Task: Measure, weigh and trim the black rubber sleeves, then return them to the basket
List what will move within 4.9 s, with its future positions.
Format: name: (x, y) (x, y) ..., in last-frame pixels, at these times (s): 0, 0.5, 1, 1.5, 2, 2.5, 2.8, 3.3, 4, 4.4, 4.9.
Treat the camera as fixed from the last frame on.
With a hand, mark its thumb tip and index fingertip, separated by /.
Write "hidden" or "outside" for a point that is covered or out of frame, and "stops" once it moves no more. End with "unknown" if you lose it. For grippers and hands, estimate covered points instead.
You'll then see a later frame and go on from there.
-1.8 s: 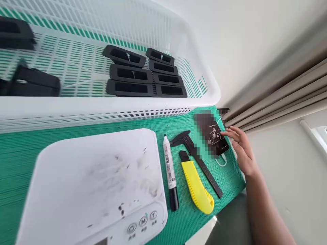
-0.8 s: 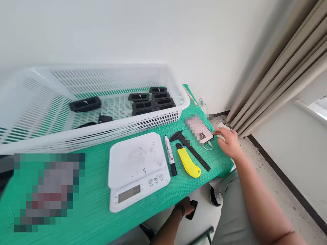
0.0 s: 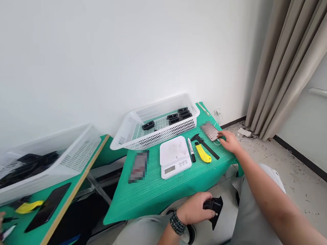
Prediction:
black rubber sleeve: (215, 208) (189, 165) (179, 159) (178, 150) (174, 153) (180, 150) (174, 155) (172, 158) (184, 154) (179, 155) (171, 157)
left hand: (213, 215)/(211, 209) (193, 169)/(191, 161) (181, 165)/(173, 154) (182, 159)/(168, 148) (166, 157)/(165, 142) (177, 157)/(173, 151) (167, 155)/(167, 156) (162, 155)/(167, 158) (179, 155)/(178, 162) (174, 156)/(177, 158) (163, 154)/(171, 157)
right hand: (220, 139)/(215, 133) (205, 145)/(202, 139) (182, 159)/(186, 165) (181, 143)/(185, 154) (178, 144)/(182, 155) (182, 140)/(181, 146) (177, 145)/(175, 150) (174, 150)/(173, 156) (183, 145)/(186, 151) (179, 145)/(181, 151) (171, 148)/(174, 156)

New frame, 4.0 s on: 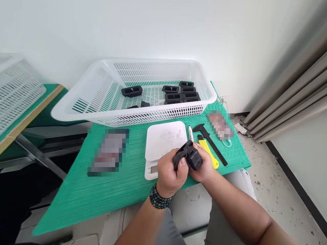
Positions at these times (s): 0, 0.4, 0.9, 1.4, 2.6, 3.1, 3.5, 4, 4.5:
black rubber sleeve: (190, 156) (184, 156) (171, 156) (179, 159) (181, 165) (190, 157) (185, 160) (176, 168) (180, 164)
left hand: (185, 156)/(180, 166) (177, 157)/(179, 159) (160, 150)/(168, 152) (171, 148)/(174, 148) (172, 146)/(167, 165) (180, 151)/(180, 168) (175, 150)/(177, 166) (166, 149)/(165, 168) (172, 152)/(172, 169)
right hand: (192, 143)/(192, 150) (186, 142)/(186, 149) (177, 146)/(176, 155) (184, 146)/(177, 157) (186, 146)/(181, 163) (198, 137)/(191, 149) (193, 141)/(188, 151) (182, 148)/(175, 154) (187, 145)/(181, 154)

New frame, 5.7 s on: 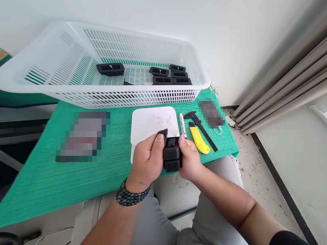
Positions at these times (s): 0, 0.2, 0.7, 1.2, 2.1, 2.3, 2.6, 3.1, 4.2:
black rubber sleeve: (172, 154) (176, 149) (175, 149) (177, 150) (175, 153) (175, 151) (173, 152) (175, 156) (183, 158)
left hand: (163, 134)/(156, 154) (170, 134)/(166, 151) (170, 135)/(168, 150) (171, 137)/(168, 150) (162, 150)/(171, 148) (162, 148)/(172, 149) (160, 148)/(171, 150) (162, 150)/(172, 152) (176, 152)/(180, 157)
right hand: (179, 135)/(172, 150) (186, 131)/(179, 145) (185, 131)/(179, 147) (185, 132)/(183, 148) (204, 109)/(214, 99) (202, 109)/(213, 97) (202, 109)/(212, 96) (211, 101)/(216, 100) (203, 107)/(208, 100)

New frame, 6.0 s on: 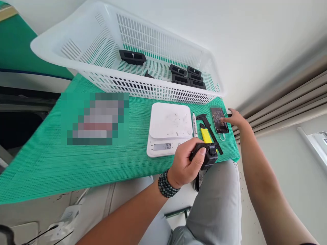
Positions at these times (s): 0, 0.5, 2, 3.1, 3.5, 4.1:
black rubber sleeve: (208, 154) (190, 137) (194, 146) (196, 146) (189, 151) (185, 154)
left hand: (205, 148)/(205, 154) (184, 128)/(185, 135) (193, 135)/(188, 150) (192, 142)/(186, 153) (188, 140)/(183, 153) (186, 137)/(177, 151)
right hand: (222, 117)/(230, 108) (197, 132)/(196, 121) (195, 135)/(195, 138) (200, 137)/(198, 139) (191, 142)/(192, 143) (184, 141)/(186, 142)

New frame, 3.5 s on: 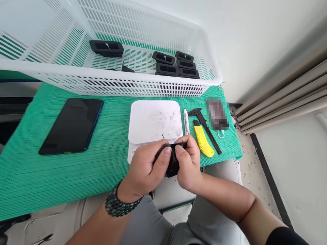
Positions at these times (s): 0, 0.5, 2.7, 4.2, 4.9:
black rubber sleeve: (173, 160) (167, 165) (178, 166) (176, 148) (182, 162)
left hand: (170, 147)/(163, 164) (166, 144)/(156, 162) (178, 145)/(173, 162) (157, 145)/(165, 154) (177, 151)/(167, 171)
right hand: (175, 149)/(177, 149) (164, 149)/(169, 148) (182, 140)/(174, 135) (196, 126)/(187, 128) (186, 137)/(189, 154)

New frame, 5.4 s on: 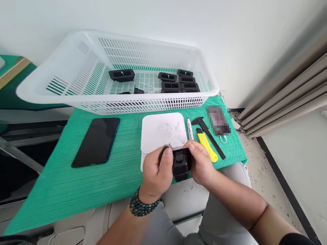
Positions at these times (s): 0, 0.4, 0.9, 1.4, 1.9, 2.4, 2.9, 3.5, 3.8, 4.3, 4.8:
black rubber sleeve: (181, 164) (179, 170) (182, 155) (192, 145) (189, 164) (188, 157) (178, 170) (187, 148) (193, 157) (188, 165) (180, 163)
left hand: (171, 147)/(166, 166) (172, 149)/(169, 168) (165, 146)/(170, 159) (180, 147)/(179, 161) (185, 151)/(183, 164) (179, 149)/(181, 154) unknown
right hand: (188, 142)/(186, 157) (180, 149)/(187, 166) (194, 137)/(184, 141) (201, 128)/(196, 135) (183, 146)/(193, 156) (193, 138)/(189, 147) (174, 155)/(186, 169) (207, 129)/(188, 137) (206, 133)/(191, 151) (188, 141)/(189, 155) (184, 147)/(190, 164)

